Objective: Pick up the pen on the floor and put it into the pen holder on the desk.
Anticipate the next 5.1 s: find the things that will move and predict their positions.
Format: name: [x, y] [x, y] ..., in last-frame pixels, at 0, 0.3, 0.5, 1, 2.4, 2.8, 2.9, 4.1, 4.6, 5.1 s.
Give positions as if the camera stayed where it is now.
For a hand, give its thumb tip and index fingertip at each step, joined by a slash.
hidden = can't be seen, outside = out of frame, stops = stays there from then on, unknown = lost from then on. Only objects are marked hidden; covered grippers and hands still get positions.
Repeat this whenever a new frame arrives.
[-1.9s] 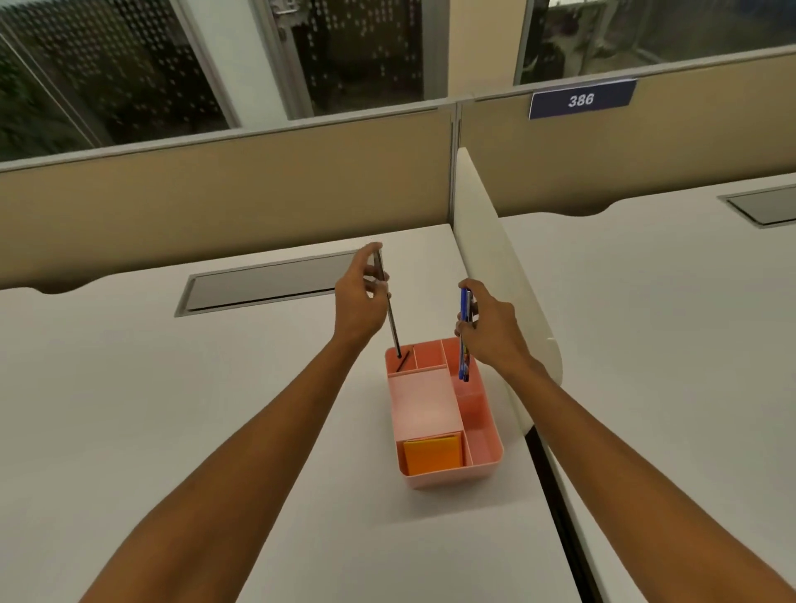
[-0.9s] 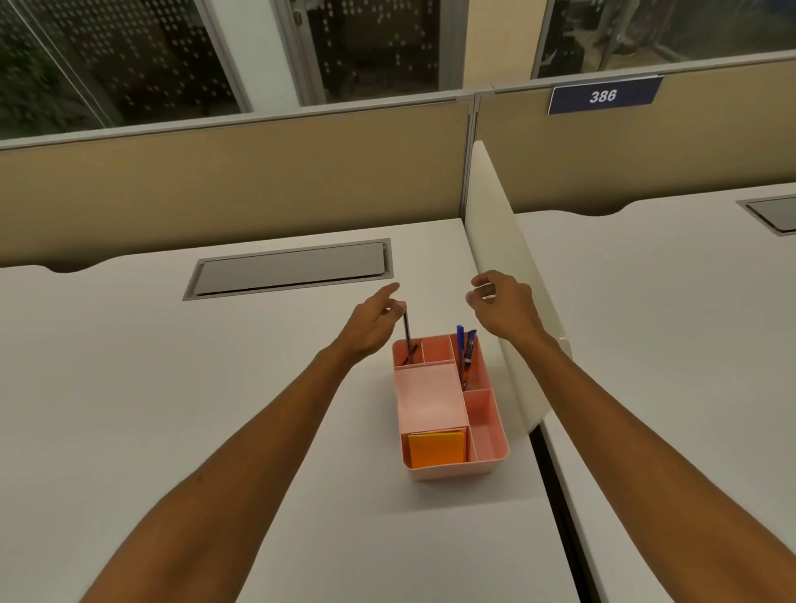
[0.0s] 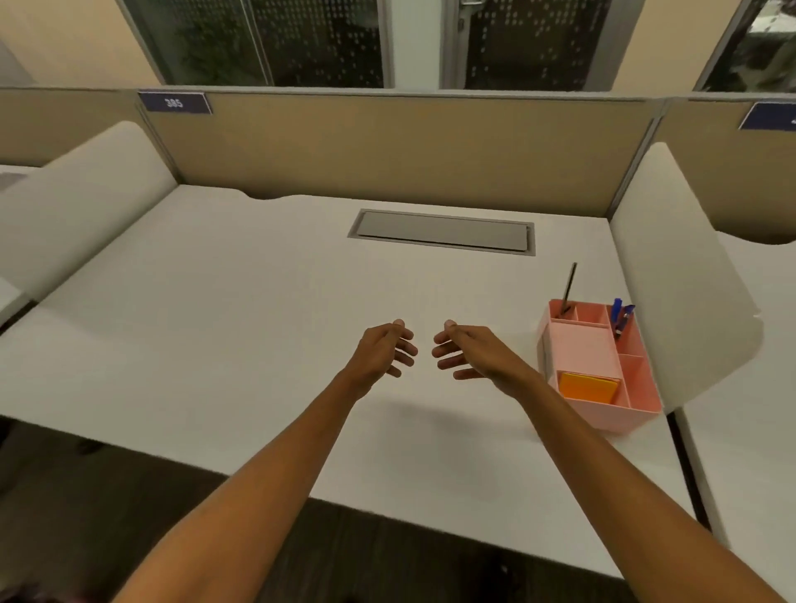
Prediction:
left hand: [400, 321]/[413, 341] [277, 384]/[300, 402] [193, 438]/[221, 458] outside outside outside outside outside outside outside
right hand: [447, 320]/[434, 341] [344, 378]/[324, 402] [271, 441]/[252, 466] outside outside outside outside outside outside outside

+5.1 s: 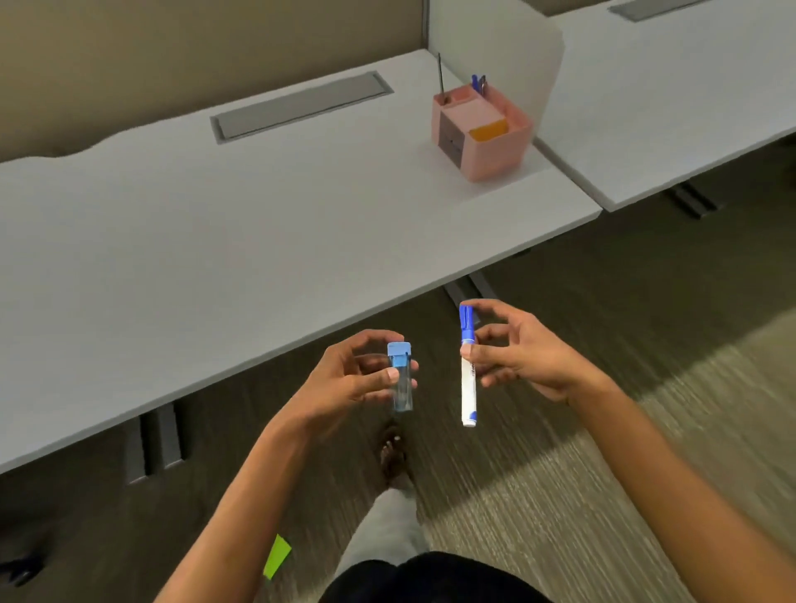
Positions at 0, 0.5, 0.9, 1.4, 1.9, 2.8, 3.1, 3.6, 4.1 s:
white marker with blue cap: [468, 366] [469, 184] [508, 97] [528, 47] [514, 85] [506, 107] stops
small clear case with light blue cap: [400, 375] [415, 201] [447, 134] [473, 63] [461, 75] [460, 98] [460, 98] [460, 98] hidden
left hand: [402, 371]/[403, 339] [415, 187]/[419, 168] [451, 118]/[449, 105] [479, 52]/[472, 38] [467, 62]/[463, 53] [458, 45]/[450, 51] [436, 55]/[435, 61] [303, 168]/[327, 191] [245, 316]/[282, 333]
right hand: [461, 357]/[458, 310] [466, 180]/[474, 157] [505, 95]/[510, 78] [514, 62]/[518, 24] [498, 89]/[500, 64] [494, 76]/[496, 64] [478, 70]/[480, 63] [364, 138]/[355, 174] [313, 278]/[302, 317]

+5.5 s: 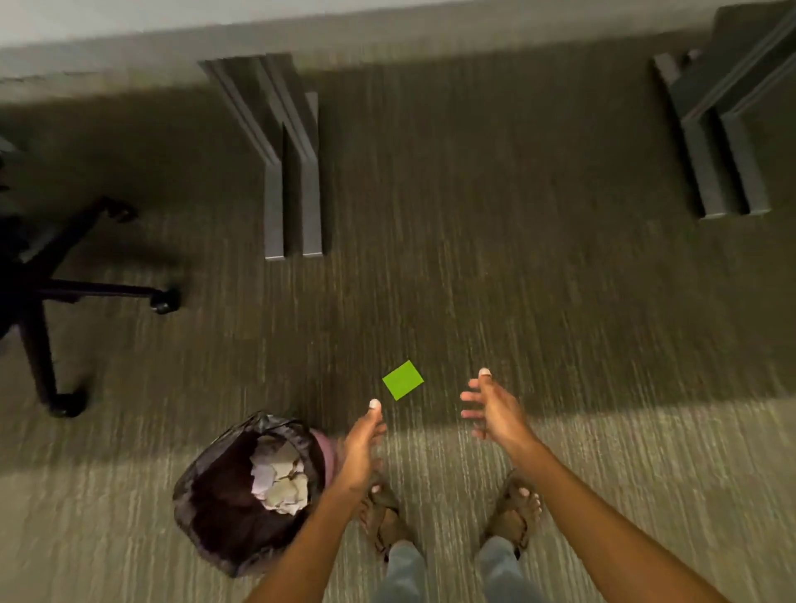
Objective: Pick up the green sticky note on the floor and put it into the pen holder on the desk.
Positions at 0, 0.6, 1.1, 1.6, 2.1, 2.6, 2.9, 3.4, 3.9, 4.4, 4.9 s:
green sticky note pad: [402, 379] [402, 379] [417, 394] [481, 403] [788, 441] outside outside outside outside outside outside
left hand: [374, 406]/[389, 417] [380, 359]/[388, 362] [399, 379]/[407, 396] [470, 401]/[471, 375] outside unknown
right hand: [481, 371]/[465, 386] [439, 365]/[426, 372] [421, 392]/[423, 392] [497, 397]/[501, 379] outside unknown

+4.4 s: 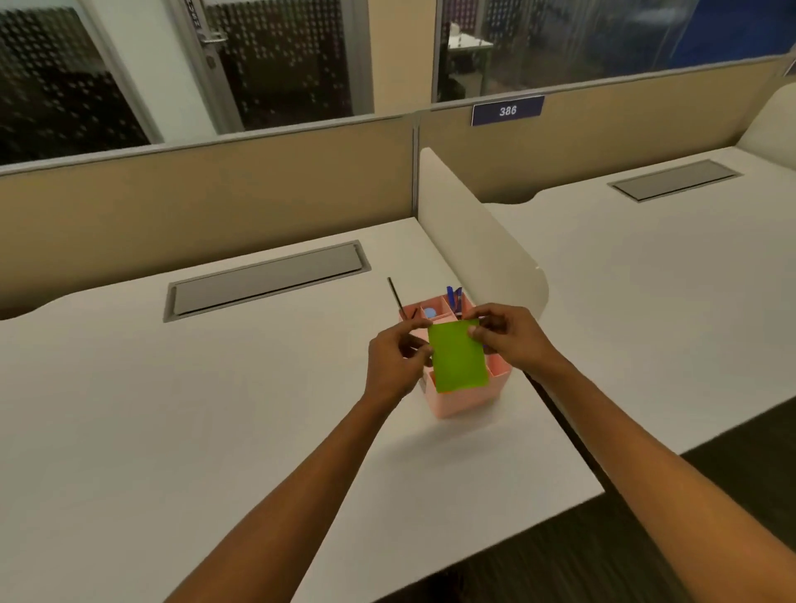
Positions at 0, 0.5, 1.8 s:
green sticky note pad: [458, 356] [457, 348] [457, 377]
left hand: [427, 347]/[429, 326] [436, 337]/[431, 323] [426, 374]/[422, 368]
right hand: [471, 330]/[464, 320] [464, 325]/[459, 316] [467, 367]/[467, 359]

